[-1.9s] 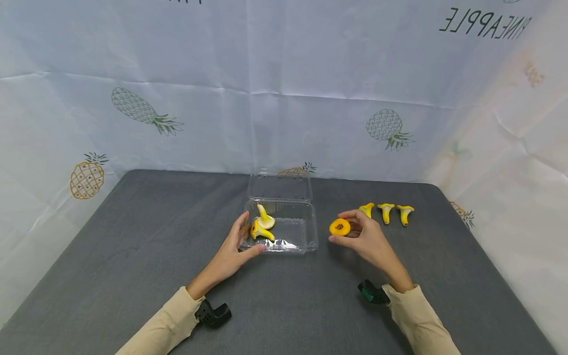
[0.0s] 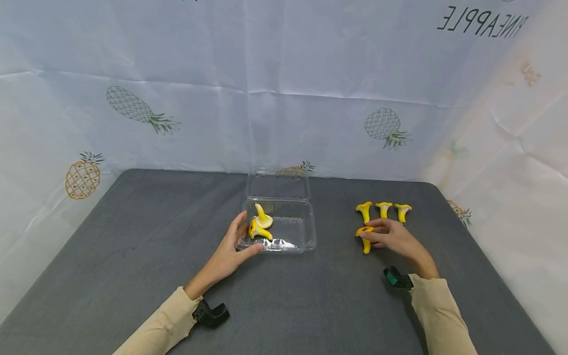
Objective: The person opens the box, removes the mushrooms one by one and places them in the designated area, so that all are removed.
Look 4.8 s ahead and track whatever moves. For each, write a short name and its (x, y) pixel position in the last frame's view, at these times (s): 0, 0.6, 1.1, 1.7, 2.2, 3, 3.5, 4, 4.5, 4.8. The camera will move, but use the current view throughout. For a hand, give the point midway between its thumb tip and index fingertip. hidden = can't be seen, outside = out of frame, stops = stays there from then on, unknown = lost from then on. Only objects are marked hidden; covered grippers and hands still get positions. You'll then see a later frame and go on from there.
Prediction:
right hand: (365, 231) (370, 229) (371, 232) (370, 233) (371, 232) (372, 231) (373, 225) (370, 222) (359, 222) (353, 224)

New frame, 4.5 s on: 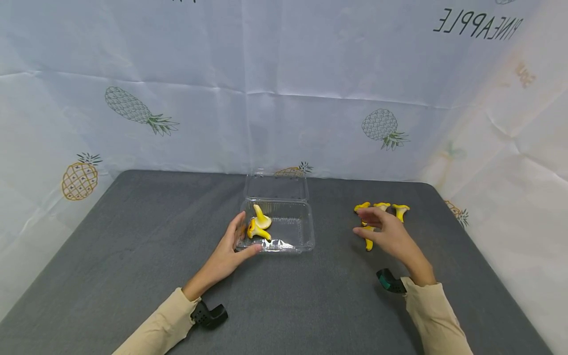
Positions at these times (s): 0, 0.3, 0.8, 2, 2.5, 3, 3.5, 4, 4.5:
right hand: (358, 222) (352, 224) (342, 226) (294, 227) (274, 226) (260, 226) (254, 228) (249, 227) (249, 232)

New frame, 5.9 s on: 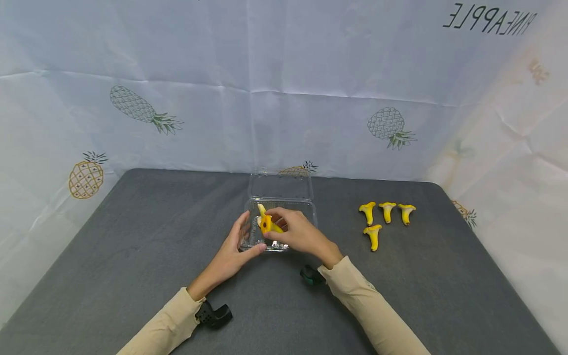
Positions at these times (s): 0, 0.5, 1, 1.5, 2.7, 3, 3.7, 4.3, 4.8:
yellow chanterelle mushroom: (269, 226) (280, 219) (295, 217) (312, 218) (344, 216) (356, 216) (378, 214) (388, 217) (392, 218)
right hand: (263, 226) (275, 220) (291, 216) (308, 217) (343, 217) (356, 216) (377, 213) (387, 212) (391, 214)

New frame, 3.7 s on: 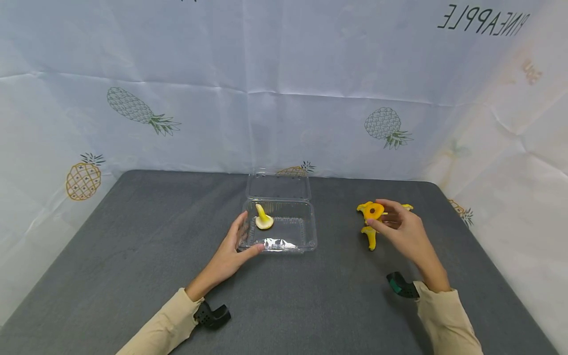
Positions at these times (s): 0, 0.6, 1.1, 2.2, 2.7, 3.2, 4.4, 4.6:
yellow chanterelle mushroom: (375, 213) (385, 216) (389, 218) (390, 232) stops
right hand: (374, 212) (384, 212) (388, 213) (387, 225) (391, 230) stops

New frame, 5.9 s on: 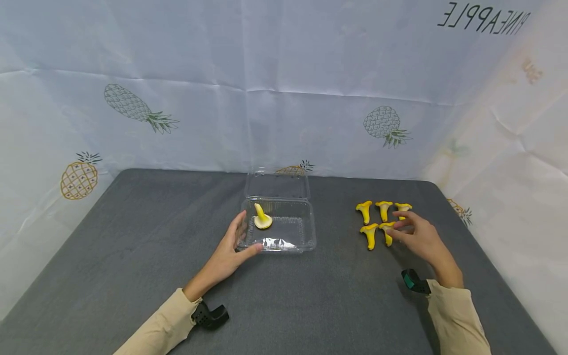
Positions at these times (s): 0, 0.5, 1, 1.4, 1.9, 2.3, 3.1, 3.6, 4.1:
right hand: (392, 224) (384, 221) (372, 222) (360, 224) (344, 226) (329, 222) (304, 223) (289, 226) (275, 227)

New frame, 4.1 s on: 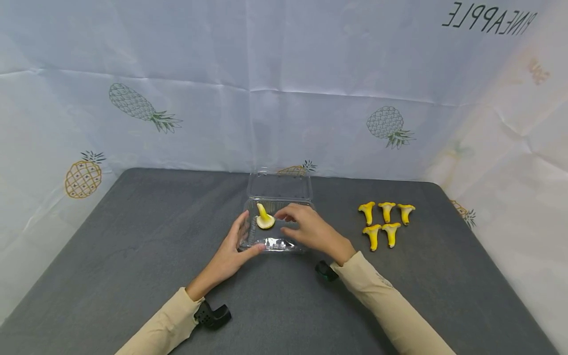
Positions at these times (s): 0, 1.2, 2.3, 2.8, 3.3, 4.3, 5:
yellow chanterelle mushroom: (264, 217) (264, 217) (256, 223) (259, 223) (264, 224) (275, 229) (277, 229)
right hand: (277, 227) (262, 219) (252, 223) (259, 224) (267, 230) stops

